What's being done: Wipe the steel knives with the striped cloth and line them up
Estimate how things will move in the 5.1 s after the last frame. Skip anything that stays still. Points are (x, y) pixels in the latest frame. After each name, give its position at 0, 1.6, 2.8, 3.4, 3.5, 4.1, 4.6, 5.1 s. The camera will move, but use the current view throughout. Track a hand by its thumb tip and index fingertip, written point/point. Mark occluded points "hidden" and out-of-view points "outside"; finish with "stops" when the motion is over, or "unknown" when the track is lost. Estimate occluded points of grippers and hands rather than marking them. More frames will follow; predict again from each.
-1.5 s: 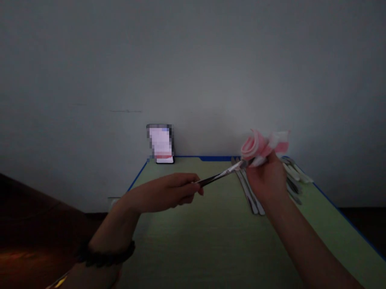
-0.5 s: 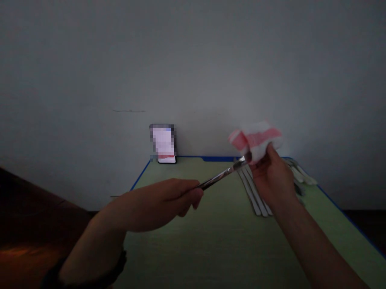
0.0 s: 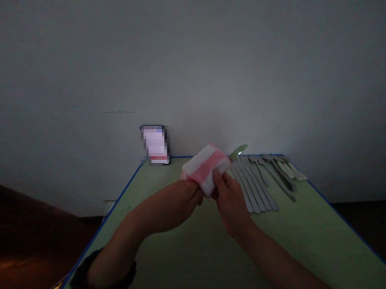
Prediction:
steel table knife: (217, 169) (237, 172) (222, 174) (236, 187) (238, 187) (227, 174) (224, 186) (213, 176)
pink and white striped cloth: (206, 168) hidden (212, 169) (254, 146) (257, 145) (219, 166) (211, 164) (204, 163)
left hand: (201, 195)/(200, 208) (223, 191)/(215, 217) (218, 202)/(211, 217) (224, 224)/(201, 241) (223, 223)/(202, 242) (224, 191)/(220, 205) (215, 197)/(216, 216) (206, 186)/(206, 205)

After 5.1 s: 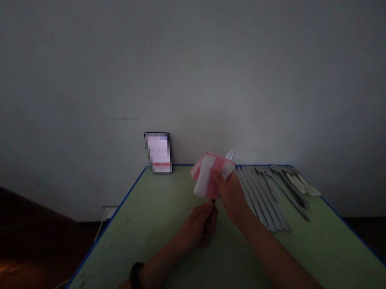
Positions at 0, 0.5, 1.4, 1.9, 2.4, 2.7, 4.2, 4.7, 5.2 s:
steel table knife: (220, 188) (231, 191) (227, 188) (222, 186) (230, 189) (221, 186) (236, 193) (234, 190) (229, 184)
pink and white striped cloth: (210, 174) (254, 162) (224, 171) (211, 184) (240, 159) (213, 178) (255, 155) (255, 147) (260, 139)
left hand: (213, 200)/(212, 221) (219, 205)/(218, 227) (217, 203)/(219, 222) (216, 203)/(213, 220) (220, 207)/(218, 223) (215, 202)/(214, 218) (224, 209)/(219, 230) (220, 206)/(219, 228) (216, 202)/(215, 224)
right hand: (215, 169)/(213, 171) (261, 147)/(248, 155) (237, 160)/(228, 168) (225, 172)/(218, 188) (251, 152)/(241, 157) (223, 173)/(222, 194) (276, 150)/(257, 150) (274, 148)/(255, 145) (279, 141)/(266, 132)

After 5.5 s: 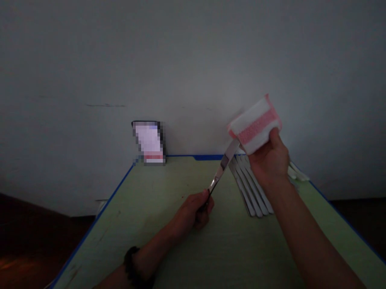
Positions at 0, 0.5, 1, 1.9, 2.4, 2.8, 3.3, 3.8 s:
steel table knife: (220, 171) (208, 171) (230, 182) (230, 186) (216, 182) (229, 189) (225, 183) (221, 178)
pink and white striped cloth: (255, 125) (195, 175) (246, 150) (242, 153) (202, 179) (228, 162) (223, 174) hidden
left hand: (206, 191)/(207, 212) (204, 192)/(204, 209) (216, 199)/(222, 213) (221, 212)/(222, 205) (208, 205)/(210, 210) (220, 218)/(216, 222) (216, 212)/(215, 219) (215, 203)/(214, 219)
right hand: (272, 127)/(258, 120) (209, 166)/(206, 182) (257, 141)/(243, 141) (251, 146)/(243, 147) (213, 167)/(205, 174) (239, 146)/(231, 151) (234, 151)/(219, 154) unknown

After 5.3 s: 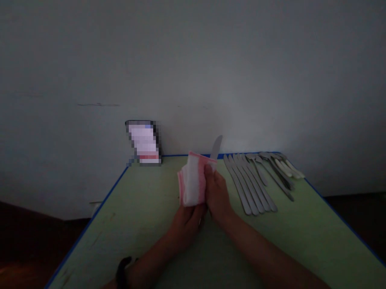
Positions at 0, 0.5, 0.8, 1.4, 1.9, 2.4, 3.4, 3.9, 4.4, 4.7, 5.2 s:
steel table knife: (208, 178) (213, 181) (221, 183) (210, 183) (219, 178) (227, 155) (227, 178) (229, 192) (238, 214) (240, 202) (220, 184)
pink and white striped cloth: (194, 179) (202, 174) (219, 156) (197, 176) (211, 165) (207, 172) (271, 202) (265, 219) (250, 250) (241, 239) (271, 207)
left hand: (205, 200)/(206, 215) (209, 202)/(207, 219) (215, 209)/(208, 225) (207, 199)/(204, 220) (209, 205)/(209, 224) (197, 192)/(195, 207) (185, 177)/(186, 175) (200, 198)/(210, 193) (212, 226)/(218, 236) (195, 213)/(202, 218) (163, 187)/(167, 195)
right hand: (211, 166)/(201, 178) (216, 162)/(208, 177) (233, 149)/(222, 157) (211, 166)/(207, 184) (225, 158)/(216, 174) (220, 161)/(213, 173) (252, 188)/(260, 198) (245, 198)/(253, 208) (227, 225)/(236, 233) (219, 213)/(224, 220) (247, 190)/(256, 198)

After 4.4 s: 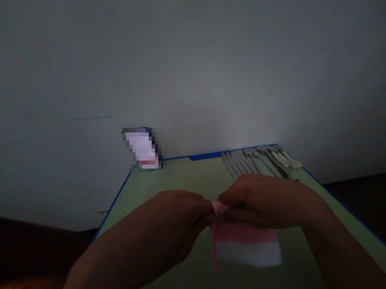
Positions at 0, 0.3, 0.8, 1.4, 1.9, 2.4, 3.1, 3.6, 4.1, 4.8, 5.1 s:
steel table knife: (232, 207) (233, 196) (215, 181) (206, 180) (229, 175) (225, 194) (198, 185) (213, 189) (214, 183) (228, 179) (229, 181)
pink and white striped cloth: (244, 238) (236, 229) (264, 197) (257, 200) (255, 188) (238, 218) (262, 203) (242, 210) (239, 208) (232, 205) (230, 205)
left hand: (208, 221)/(215, 229) (192, 210)/(199, 214) (161, 189)/(166, 197) (161, 185)/(161, 196) (164, 191)/(173, 191) (200, 214)/(197, 211) (149, 191)/(154, 202) (181, 195)/(181, 208) (184, 191)/(189, 180) (206, 174)/(207, 170) (204, 175)/(205, 175)
right hand: (222, 218)/(232, 224) (213, 208)/(220, 214) (240, 184)/(251, 190) (234, 185)/(245, 194) (248, 180)/(238, 177) (219, 205)/(230, 206) (238, 188)/(242, 194) (219, 197)/(232, 195) (214, 191)/(231, 199) (211, 181)/(222, 191) (210, 184)/(227, 194)

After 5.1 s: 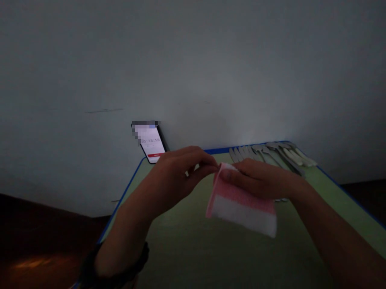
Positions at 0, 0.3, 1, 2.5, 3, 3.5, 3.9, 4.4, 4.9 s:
steel table knife: (241, 177) (237, 177) (218, 168) (189, 155) (169, 148) (184, 156) (205, 164) (223, 185) (213, 185)
pink and white striped cloth: (242, 202) (237, 204) (240, 198) (227, 195) (203, 203) (206, 210) (236, 198) (233, 210) (222, 211)
left hand: (215, 170)/(215, 170) (215, 170)/(216, 172) (194, 159)/(191, 157) (179, 144)/(182, 148) (156, 134)/(160, 139) (183, 145)/(185, 152) (172, 146)/(171, 145) (207, 183)/(205, 186) (196, 175)/(194, 179)
right hand: (220, 179)/(237, 190) (217, 175)/(230, 191) (224, 175)/(236, 186) (216, 170)/(222, 183) (198, 181)/(202, 192) (200, 181)/(207, 192) (220, 175)/(225, 185) (214, 190)/(222, 195) (209, 189)/(223, 199)

